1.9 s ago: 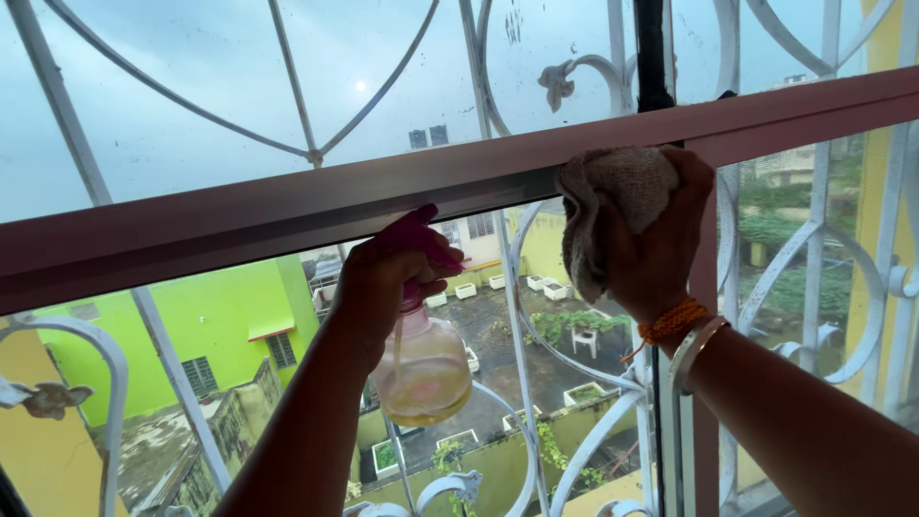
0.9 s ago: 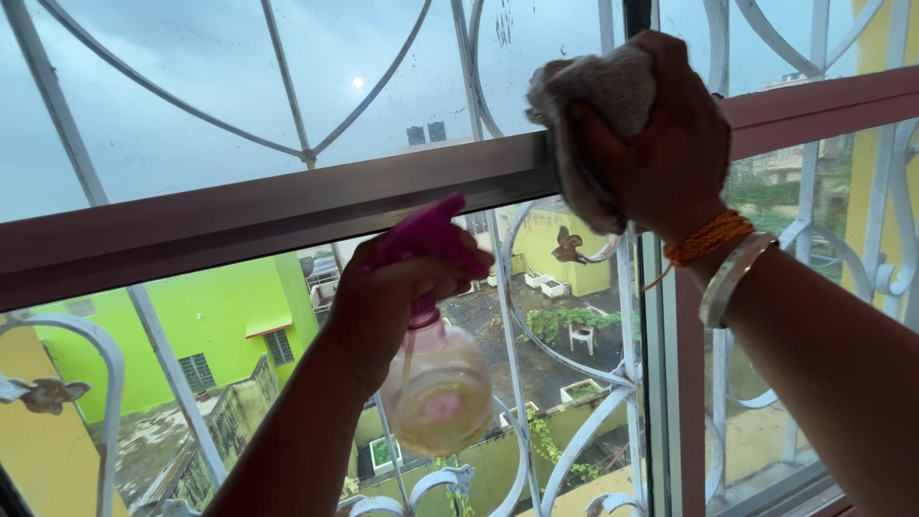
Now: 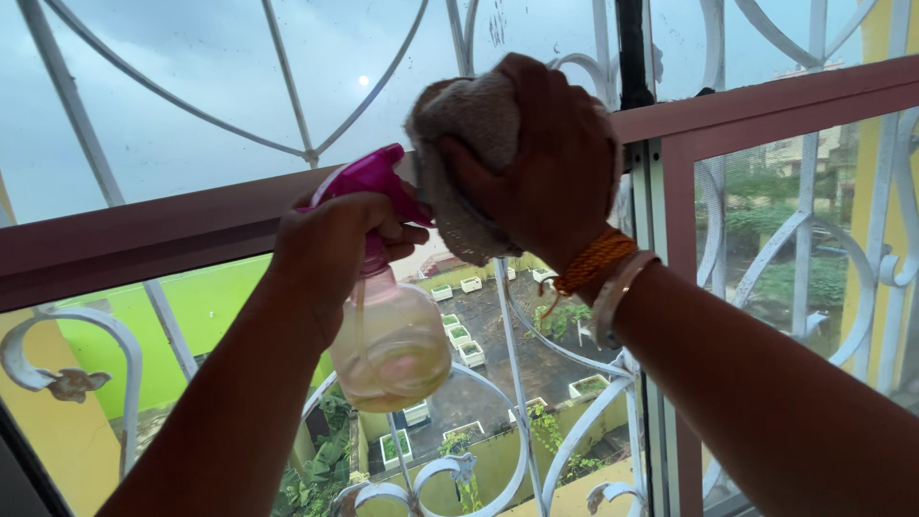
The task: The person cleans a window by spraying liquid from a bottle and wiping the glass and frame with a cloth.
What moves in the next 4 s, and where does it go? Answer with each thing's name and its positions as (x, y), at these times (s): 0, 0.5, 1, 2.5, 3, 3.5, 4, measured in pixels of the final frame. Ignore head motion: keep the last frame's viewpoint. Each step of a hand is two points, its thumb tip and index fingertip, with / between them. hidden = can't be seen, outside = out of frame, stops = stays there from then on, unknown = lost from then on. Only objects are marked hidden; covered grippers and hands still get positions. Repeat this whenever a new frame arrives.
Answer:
clear spray bottle with pink trigger: (385, 304) (276, 376) (223, 352) (238, 333) (232, 335) (235, 333) (225, 339)
grey cleaning cloth: (474, 148) (530, 134) (398, 171) (493, 143) (470, 154) stops
left hand: (388, 221)/(398, 201) (294, 292)/(315, 260) (219, 264)/(238, 195) (230, 250)/(240, 180) (226, 261)/(237, 177) (229, 258)/(244, 178) (224, 271)/(244, 183)
right hand: (453, 143)/(509, 69) (505, 131)/(559, 67) (345, 187)/(408, 90) (450, 133)/(512, 73) (448, 160)/(469, 99) (451, 156)/(481, 97) (436, 173)/(475, 107)

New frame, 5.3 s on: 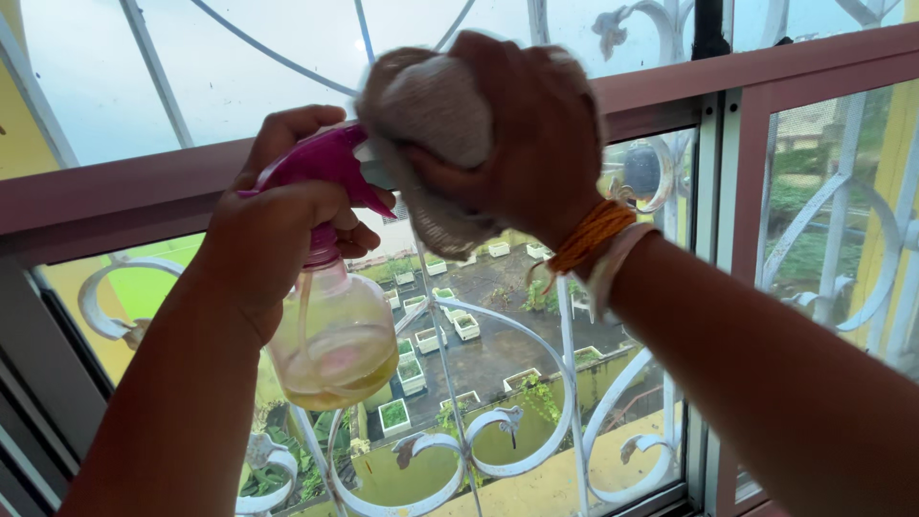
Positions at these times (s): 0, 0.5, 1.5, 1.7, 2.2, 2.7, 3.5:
grey cleaning cloth: (435, 132) (398, 130) (471, 126) (579, 95) (439, 125) (562, 88) (601, 72)
right hand: (415, 150)/(462, 57) (382, 135)/(436, 57) (446, 137)/(497, 50) (543, 109)/(589, 35) (419, 134)/(471, 58) (531, 89)/(588, 36) (576, 61)/(632, 15)

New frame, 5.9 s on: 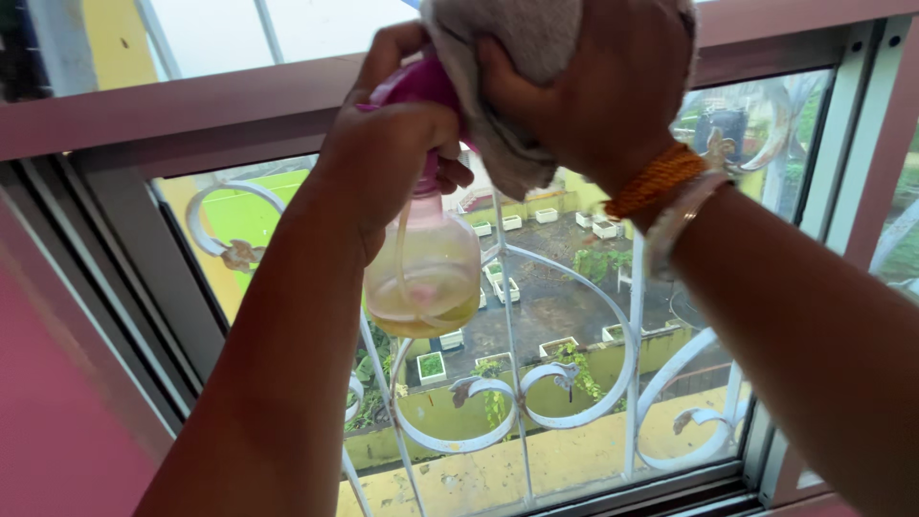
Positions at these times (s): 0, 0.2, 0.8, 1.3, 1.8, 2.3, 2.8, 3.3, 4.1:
clear spray bottle with pink trigger: (421, 230) (404, 237) (246, 358) (253, 314) (207, 293) (170, 286) (166, 295) (157, 303) (118, 354)
grey cleaning cloth: (514, 60) (537, 56) (547, 42) (390, 91) (245, 108) (292, 81) (332, 86) (239, 118) (134, 134)
left hand: (445, 135)/(444, 36) (433, 158)/(425, 28) (236, 267)/(226, 204) (245, 223)/(226, 182) (197, 205)/(160, 153) (150, 197)/(84, 150) (155, 215)/(94, 82) (152, 219)/(103, 88) (87, 271)/(56, 216)
right hand: (495, 65)/outside (535, 65)/outside (512, 49)/outside (356, 120)/outside (227, 129)/outside (241, 89)/outside (294, 109)/outside (231, 138)/outside (116, 151)/(97, 13)

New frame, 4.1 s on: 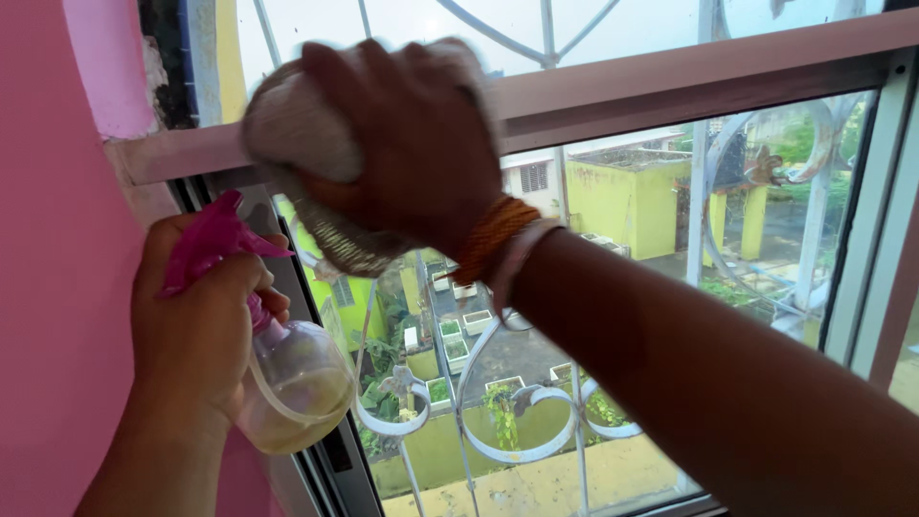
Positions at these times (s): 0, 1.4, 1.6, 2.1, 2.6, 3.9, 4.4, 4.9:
clear spray bottle with pink trigger: (277, 345) (264, 362) (255, 356) (253, 395) (281, 392) (317, 404) (338, 380) (327, 398)
grey cleaning cloth: (323, 149) (253, 166) (318, 150) (350, 184) (358, 243) (391, 276) (389, 243) (370, 240)
left hand: (257, 270)/(231, 222) (251, 283)/(255, 260) (242, 290)/(255, 243) (252, 329)/(275, 291) (277, 331)/(296, 299) (314, 348)/(325, 312) (330, 321)/(335, 289) (320, 344)/(329, 320)
right hand: (300, 165)/(322, 51) (224, 207)/(199, 88) (292, 191)/(271, 87) (341, 258)/(288, 223) (322, 299)/(296, 261) (364, 308)/(344, 271) (369, 274)/(351, 233) (348, 275)/(324, 229)

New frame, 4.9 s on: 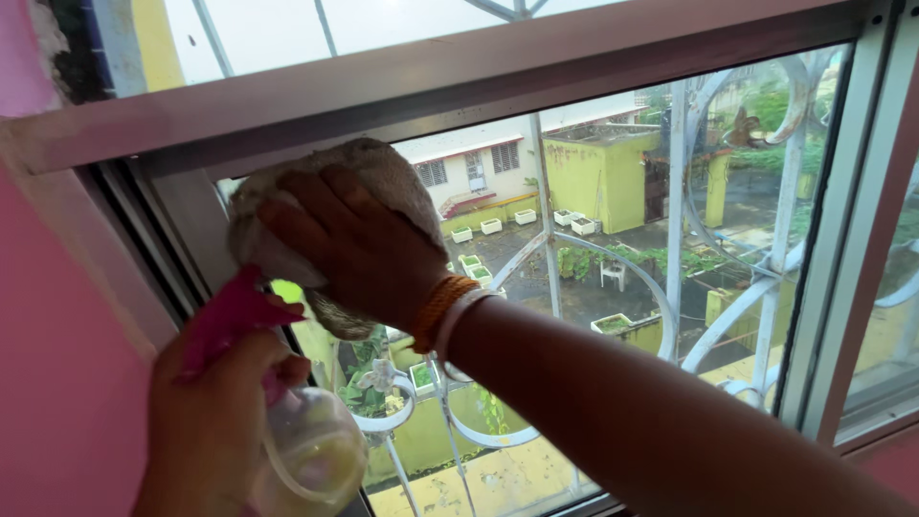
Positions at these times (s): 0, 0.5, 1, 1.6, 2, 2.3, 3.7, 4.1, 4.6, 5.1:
clear spray bottle with pink trigger: (294, 406) (291, 449) (303, 438) (314, 417) (324, 402) (358, 422) (321, 422) (349, 433) (380, 399) (397, 401)
grey cleaning cloth: (330, 227) (339, 291) (332, 300) (348, 287) (395, 223) (420, 291) (343, 262) (368, 295) (405, 233) (464, 187)
left hand: (282, 348)/(291, 320) (285, 396)/(290, 354) (311, 419)/(306, 362) (318, 386)/(318, 345) (314, 349)/(312, 287) (356, 372)/(366, 346) (322, 400)/(323, 342) (354, 410)/(366, 370) (368, 364)/(367, 309) (386, 358)/(371, 302)
right hand: (309, 268)/(275, 218) (302, 327)/(262, 309) (294, 345)/(271, 298) (313, 325)/(293, 289) (369, 248)/(370, 197) (393, 312)/(378, 282) (318, 299)/(275, 256) (342, 318)/(323, 284) (383, 271)/(374, 218) (438, 226)/(435, 185)

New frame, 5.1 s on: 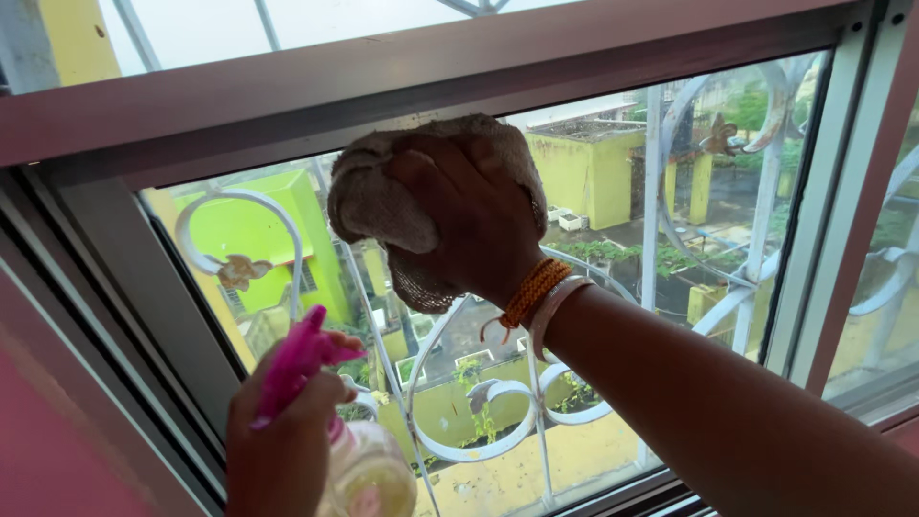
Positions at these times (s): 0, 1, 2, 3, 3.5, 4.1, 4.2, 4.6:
clear spray bottle with pink trigger: (345, 434) (310, 391) (316, 388) (317, 387) (314, 383) (318, 382) (318, 381) (316, 390)
grey cleaning cloth: (416, 204) (434, 327) (435, 209) (473, 309) (464, 211) (477, 210) (475, 202) (517, 331)
left hand: (333, 388)/(320, 324) (311, 325)/(317, 265) (314, 346)/(333, 314) (323, 352)/(335, 309) (318, 355)/(330, 305) (326, 351)/(337, 308) stops
right hand: (389, 245)/(382, 202) (412, 342)/(412, 288) (408, 237)/(427, 176) (441, 326)/(462, 279) (441, 234)/(467, 178) (447, 246)/(472, 182) (447, 224)/(474, 161) (476, 339)/(510, 300)

